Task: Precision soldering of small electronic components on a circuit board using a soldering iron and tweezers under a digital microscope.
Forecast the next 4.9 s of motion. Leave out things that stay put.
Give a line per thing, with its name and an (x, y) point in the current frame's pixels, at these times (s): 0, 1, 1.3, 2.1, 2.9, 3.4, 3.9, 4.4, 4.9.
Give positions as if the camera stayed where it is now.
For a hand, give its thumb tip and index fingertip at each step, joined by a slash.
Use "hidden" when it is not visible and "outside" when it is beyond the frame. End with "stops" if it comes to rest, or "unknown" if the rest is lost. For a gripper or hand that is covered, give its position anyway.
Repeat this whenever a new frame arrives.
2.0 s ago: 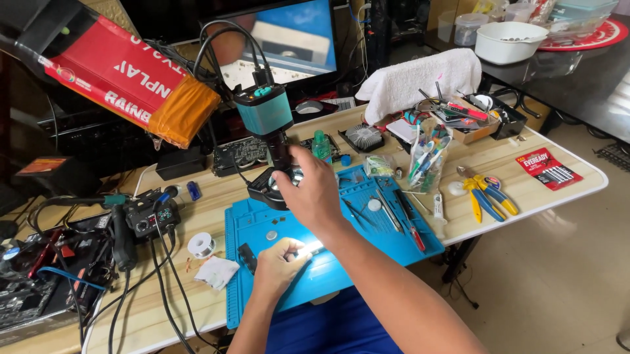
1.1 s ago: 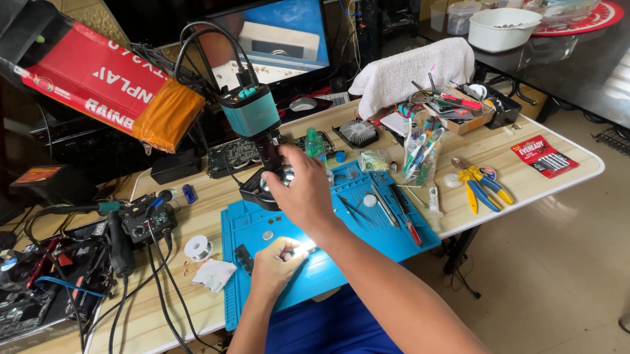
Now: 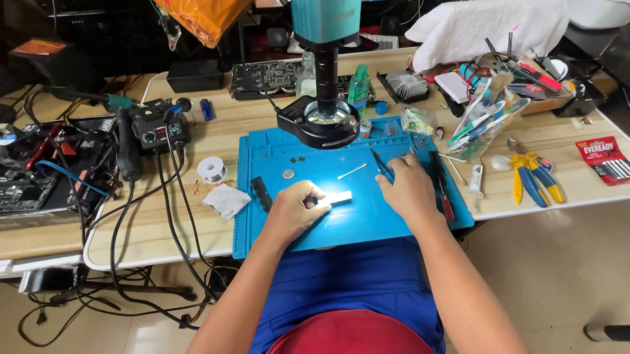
black tweezers: (383, 167) (363, 174) (362, 174) (358, 170) stops
right hand: (380, 178)/(389, 169) (349, 182)/(350, 176) stops

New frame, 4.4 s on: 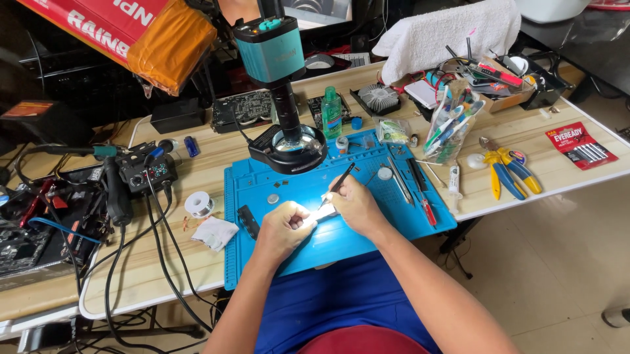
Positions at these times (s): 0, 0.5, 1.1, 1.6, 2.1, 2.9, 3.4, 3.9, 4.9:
black tweezers: (339, 183) (339, 182) (340, 181) (341, 181) (342, 181) (340, 183) (339, 182) (342, 181) (340, 222)
left hand: (314, 221)/(308, 217) (314, 218)/(307, 217) (313, 218)/(306, 217) (309, 214)/(304, 212) (307, 213)/(303, 208) (305, 216)/(305, 208) (305, 217)/(303, 208) (308, 216)/(304, 212) (302, 218)/(298, 216)
right hand: (333, 196)/(329, 189) (330, 196)/(327, 189) (330, 195)/(328, 189) (332, 192)/(334, 184) (332, 190)/(335, 182) (331, 192)/(331, 185) (330, 193)/(330, 186) (330, 190)/(332, 185) (326, 220)/(329, 218)

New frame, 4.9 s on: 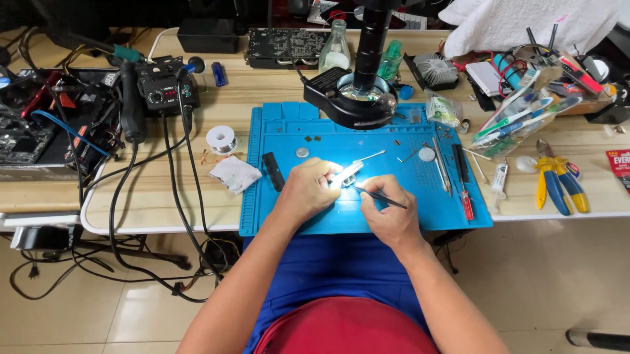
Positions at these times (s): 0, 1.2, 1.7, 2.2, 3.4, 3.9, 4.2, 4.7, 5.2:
left hand: (335, 183)/(332, 181) (340, 179)/(344, 170) (338, 180)/(343, 172) stops

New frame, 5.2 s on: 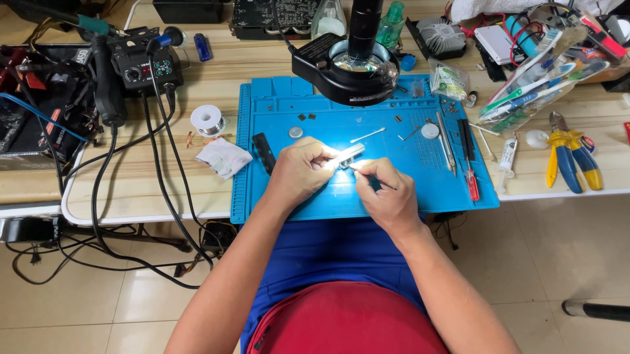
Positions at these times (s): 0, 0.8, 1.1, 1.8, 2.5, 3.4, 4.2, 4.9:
black tweezers: (371, 178) (372, 178) (372, 177) (373, 167) (373, 168) (369, 173) (363, 167) (364, 166)

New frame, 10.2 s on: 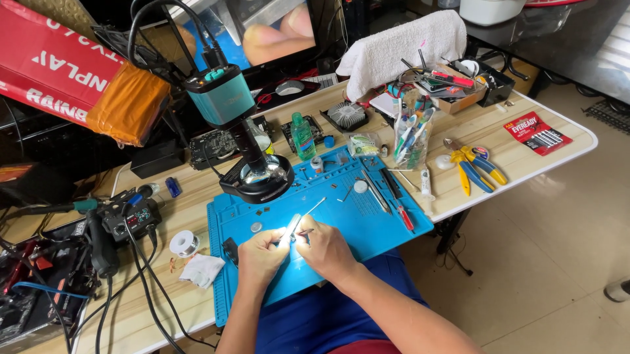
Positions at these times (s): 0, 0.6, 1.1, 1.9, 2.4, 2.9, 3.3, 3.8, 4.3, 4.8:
black tweezers: (303, 232) (319, 222) (318, 221) (315, 222) (311, 231) (304, 240) stops
right hand: (304, 238)/(304, 234) (315, 234)/(313, 229) (317, 232)/(313, 227) (317, 232)/(312, 228) (311, 239)/(309, 238) (304, 239)/(305, 245) stops

